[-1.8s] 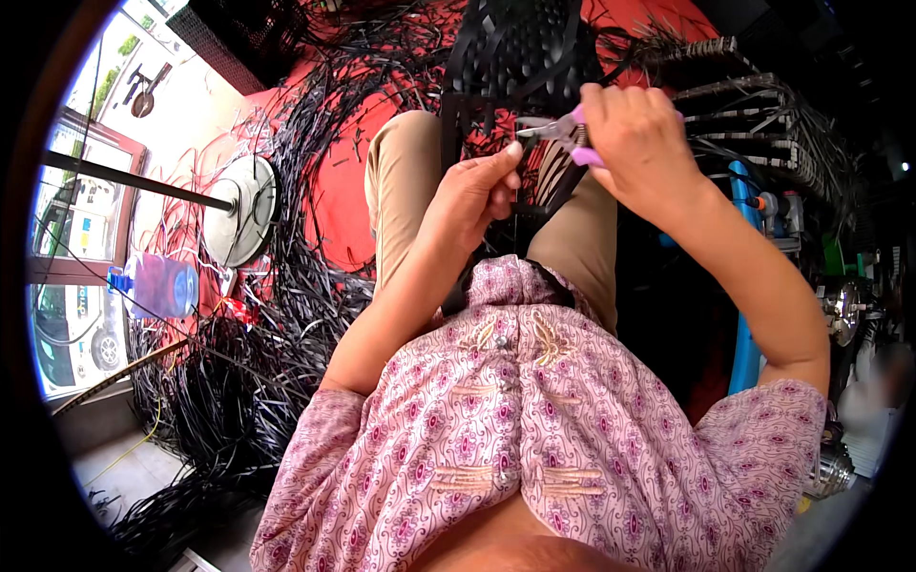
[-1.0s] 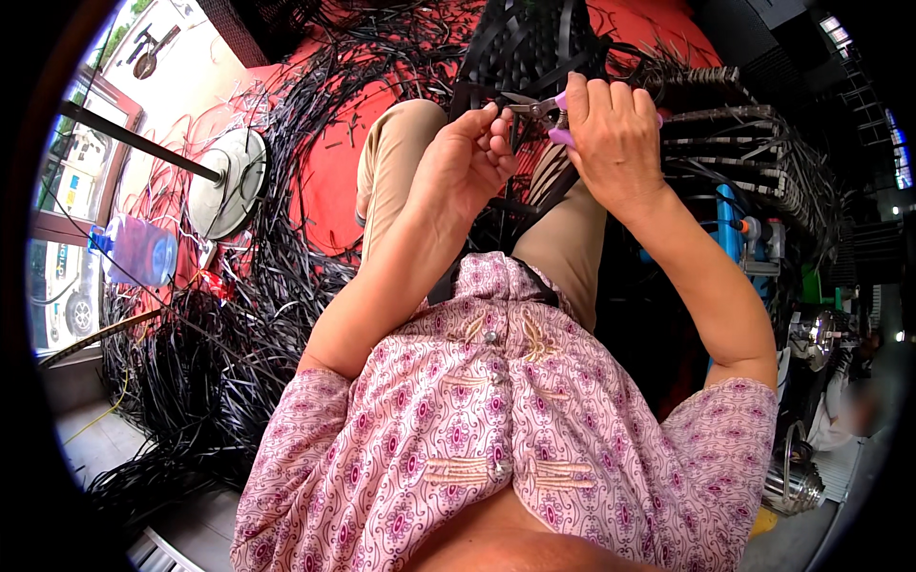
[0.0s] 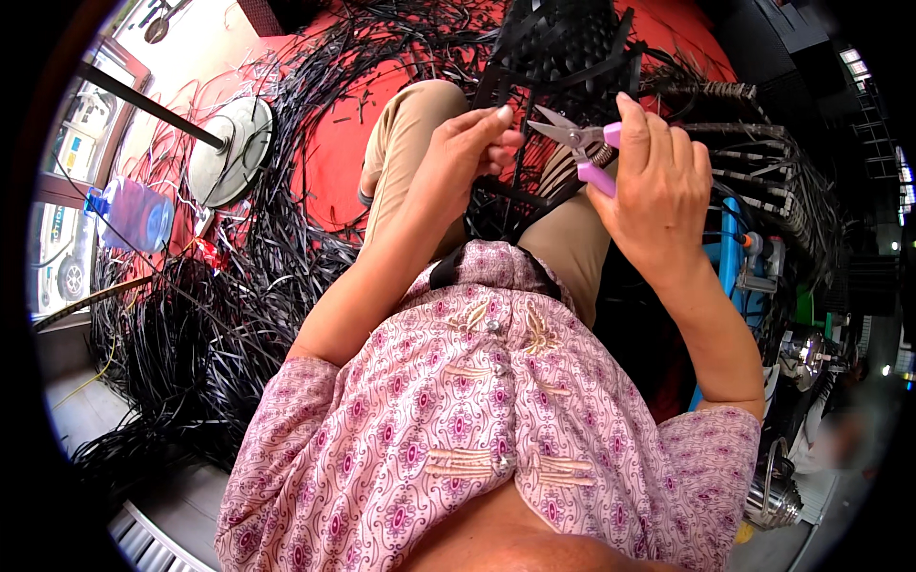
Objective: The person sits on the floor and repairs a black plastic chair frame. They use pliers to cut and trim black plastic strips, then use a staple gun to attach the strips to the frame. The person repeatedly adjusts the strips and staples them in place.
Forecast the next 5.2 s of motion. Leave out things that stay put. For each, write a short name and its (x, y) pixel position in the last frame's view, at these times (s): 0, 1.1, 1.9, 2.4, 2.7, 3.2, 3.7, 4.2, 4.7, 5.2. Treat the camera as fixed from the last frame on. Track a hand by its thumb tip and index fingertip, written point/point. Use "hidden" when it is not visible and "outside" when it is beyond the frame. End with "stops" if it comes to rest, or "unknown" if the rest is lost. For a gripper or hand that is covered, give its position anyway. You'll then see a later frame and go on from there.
pink-handled snips: (584, 142) (549, 93) (555, 122) (740, 318) (739, 332) (748, 325) stops
black woven chair frame: (555, 64) (551, 53) (568, 68) (558, 66) (561, 87) (565, 65) (549, 133) (565, 148) (562, 108) (522, 96)
left hand: (505, 113)/(512, 121) (495, 85)/(506, 95) (482, 105)/(488, 131) (401, 77)/(381, 40) (499, 80)/(484, 50) (518, 98)/(482, 45) (517, 199)/(525, 119) (565, 288)/(612, 244) (586, 217)/(598, 188) (523, 2)/(499, 8)
right hand: (596, 169)/(623, 96) (578, 84)/(578, 66) (582, 134)/(591, 86) (726, 304)/(765, 320) (758, 295)/(788, 312) (620, 131)/(629, 117) (588, 194)/(596, 150) (759, 307)/(735, 201) (628, 371)/(596, 397) (646, 86)/(636, 90)

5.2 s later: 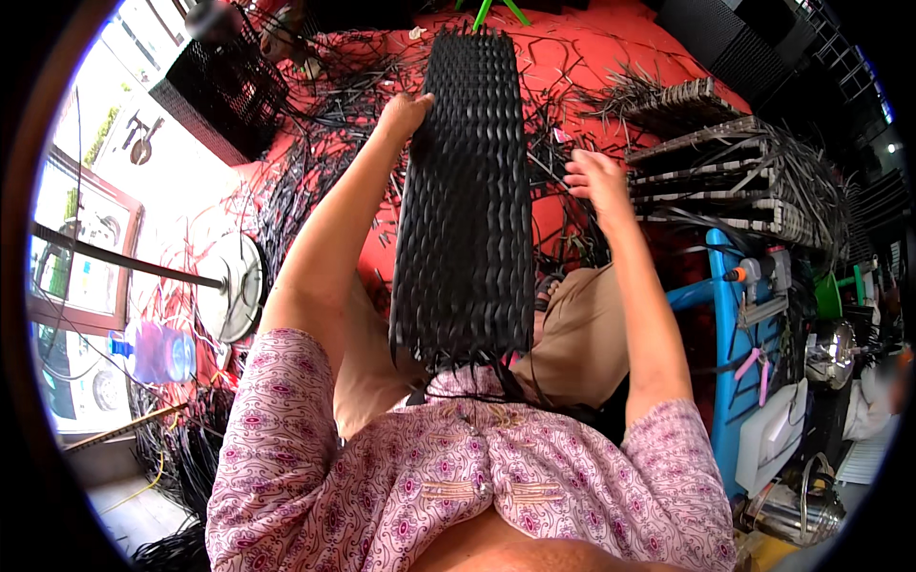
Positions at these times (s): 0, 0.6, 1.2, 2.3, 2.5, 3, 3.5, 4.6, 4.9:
black woven chair frame: (465, 200) (456, 173) (495, 148) (468, 268) (444, 272) (418, 248) (428, 183) (499, 221) (492, 203)
left hand: (435, 97)/(417, 109) (445, 41)/(439, 53) outside/(415, 12) (396, 271)/(417, 264) (384, 248)/(410, 240) (342, 182)/(361, 184) (336, 52)/(346, 59) (514, 204)/(533, 125) (512, 164)/(534, 151)
right hand: (580, 154)/(573, 158) (513, 128)/(521, 141) (263, 214)/(292, 187) (535, 223)/(510, 209) (520, 209)/(477, 208) (541, 149)/(465, 164) (616, 56)/(536, 60) (585, 204)/(581, 193) (582, 228)/(577, 213)

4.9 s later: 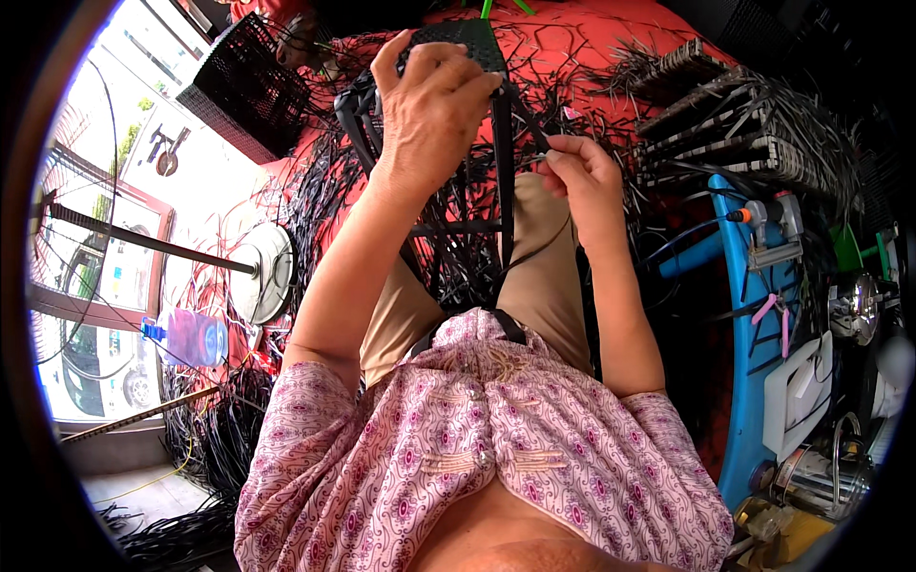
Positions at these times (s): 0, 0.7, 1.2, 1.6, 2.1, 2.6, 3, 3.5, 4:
black woven chair frame: (465, 122) (431, 99) (428, 118) (431, 119) (424, 110) (427, 114) (428, 122) (451, 131) (479, 122)
left hand: (482, 96)/(496, 82) (491, 121)/(499, 109) (470, 147)/(477, 129) (476, 112)/(491, 111) (486, 93)/(493, 106) (494, 95)/(499, 108) (499, 99)/(507, 111) (475, 98)/(487, 108) (486, 97)/(494, 104)
right hand: (556, 149)/(552, 139) (512, 91)/(497, 122) (499, 96)/(492, 115) (495, 103)/(493, 127) (494, 106)/(501, 130) (509, 137)/(532, 139) (547, 145)/(540, 159) (629, 233)/(629, 226) (775, 220)/(790, 237)

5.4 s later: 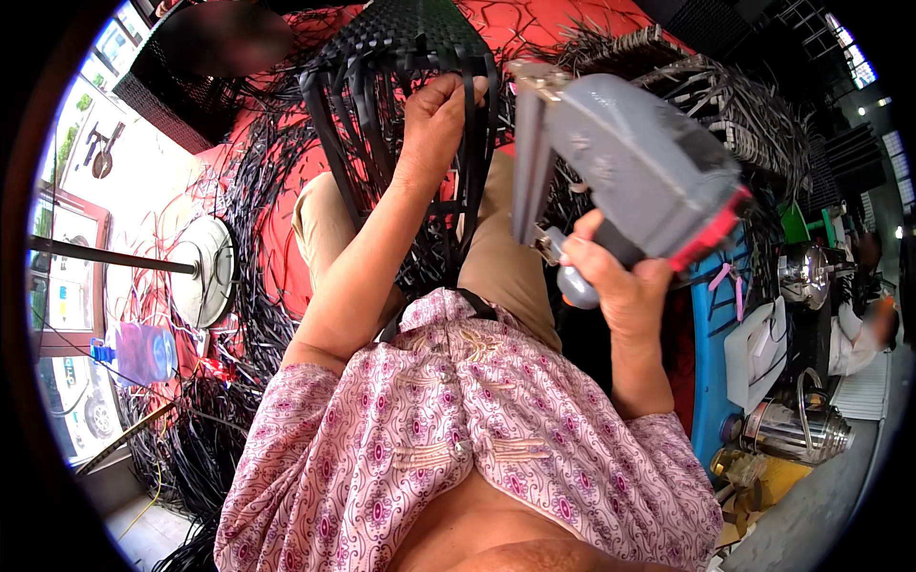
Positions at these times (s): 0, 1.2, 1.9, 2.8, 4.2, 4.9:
black woven chair frame: (401, 93) (397, 82) (399, 75) (396, 82) (391, 82) (386, 82)
gray and red staple gun: (623, 164) (528, 118) (527, 134) (539, 137) (523, 152) (469, 127)
left hand: (482, 82)/(478, 108) (471, 86)/(463, 111) (468, 85)/(472, 106) (467, 87)/(480, 97) (444, 74)/(455, 76) (451, 75)/(458, 80)
right hand: (580, 241)/(588, 235) (494, 206)/(519, 183) (494, 209)/(519, 185) (516, 196)/(534, 185) (496, 211)/(512, 202) (465, 190)/(486, 187)

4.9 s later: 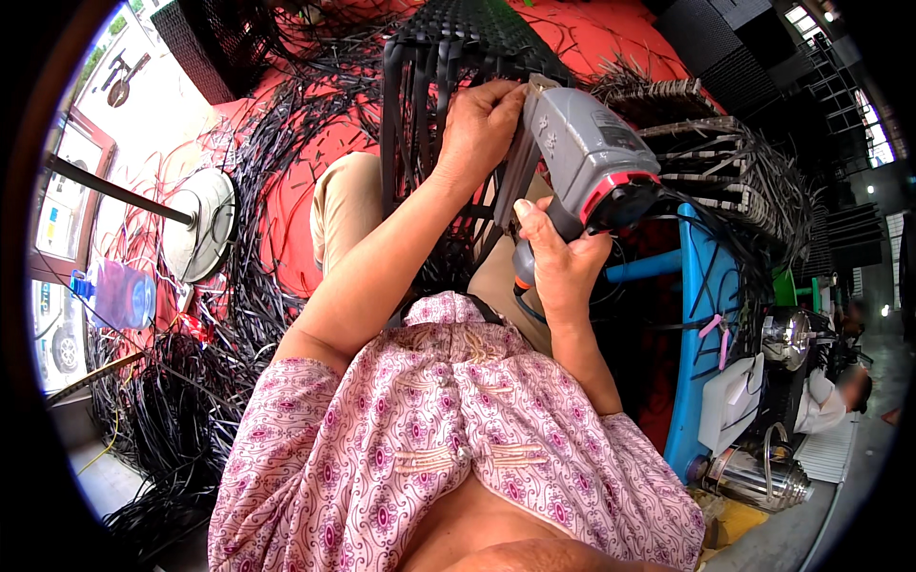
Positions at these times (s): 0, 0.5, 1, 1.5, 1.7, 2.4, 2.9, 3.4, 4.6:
black woven chair frame: (455, 79) (454, 80) (452, 81) (454, 78) (455, 79) (455, 82) (472, 97) (481, 118) (480, 124)
gray and red staple gun: (580, 157) (579, 157) (579, 158) (576, 162) (575, 159) (584, 153) (618, 182) (629, 194) (624, 210)
left hand: (522, 90)/(524, 96) (524, 90)/(528, 96) (524, 89)/(529, 95) (519, 92)/(527, 93) (518, 93)/(526, 95) (521, 94)/(526, 101) (509, 30)/(507, 84) (502, 60)/(508, 81) (539, 36)/(497, 80)
right hand: (521, 204)/(540, 206) (517, 202)/(534, 207) (522, 197)/(535, 205) (519, 208)/(536, 208) (516, 207)/(535, 208) (528, 199)/(540, 191) (564, 228)/(566, 239) (574, 242)/(579, 248) (569, 262)/(576, 260)

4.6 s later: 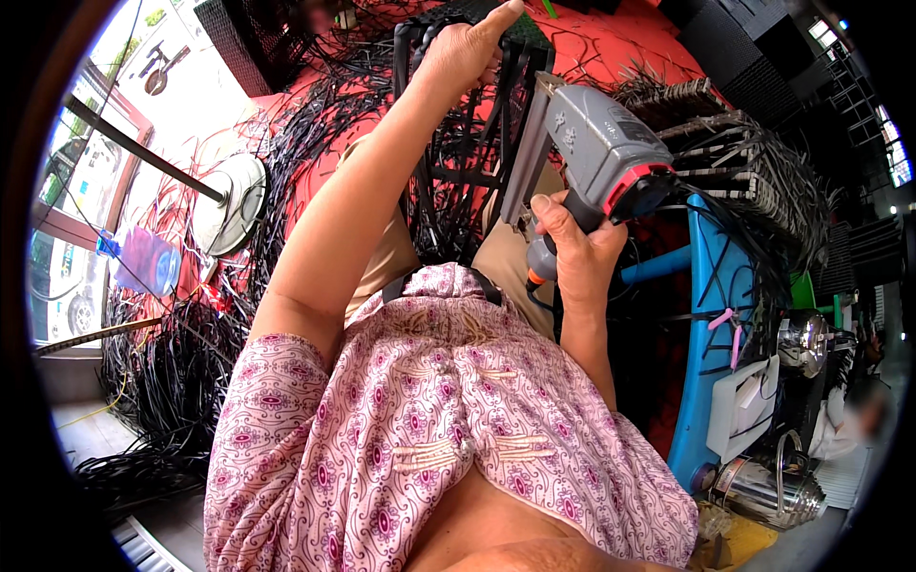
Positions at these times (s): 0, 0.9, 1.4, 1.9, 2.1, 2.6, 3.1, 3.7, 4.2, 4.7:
black woven chair frame: (475, 93) (476, 91) (464, 83) (453, 57) (450, 54) (452, 54) (454, 51) (453, 51) (451, 51) (474, 76)
gray and red staple gun: (595, 150) (602, 157) (599, 148) (564, 111) (559, 103) (545, 108) (535, 111) (537, 112) (543, 103) (577, 133)
left hand: (519, 16)/(493, 59) (506, 41)/(484, 52) (491, 49)/(496, 71) (496, 54)/(492, 73) (494, 56)/(499, 75) (494, 57)/(498, 78) (494, 56)/(494, 75) (491, 61)/(501, 69) (489, 58)/(496, 76) outside/(479, 42)
right hand: (543, 198)/(554, 201) (548, 206)/(559, 210) (544, 198)/(555, 197) (514, 160)/(524, 170) (511, 150)/(521, 160) (495, 153)/(509, 154) (480, 146)/(498, 148) (478, 152)/(497, 146) (492, 147)/(514, 135) (520, 167)/(540, 162)

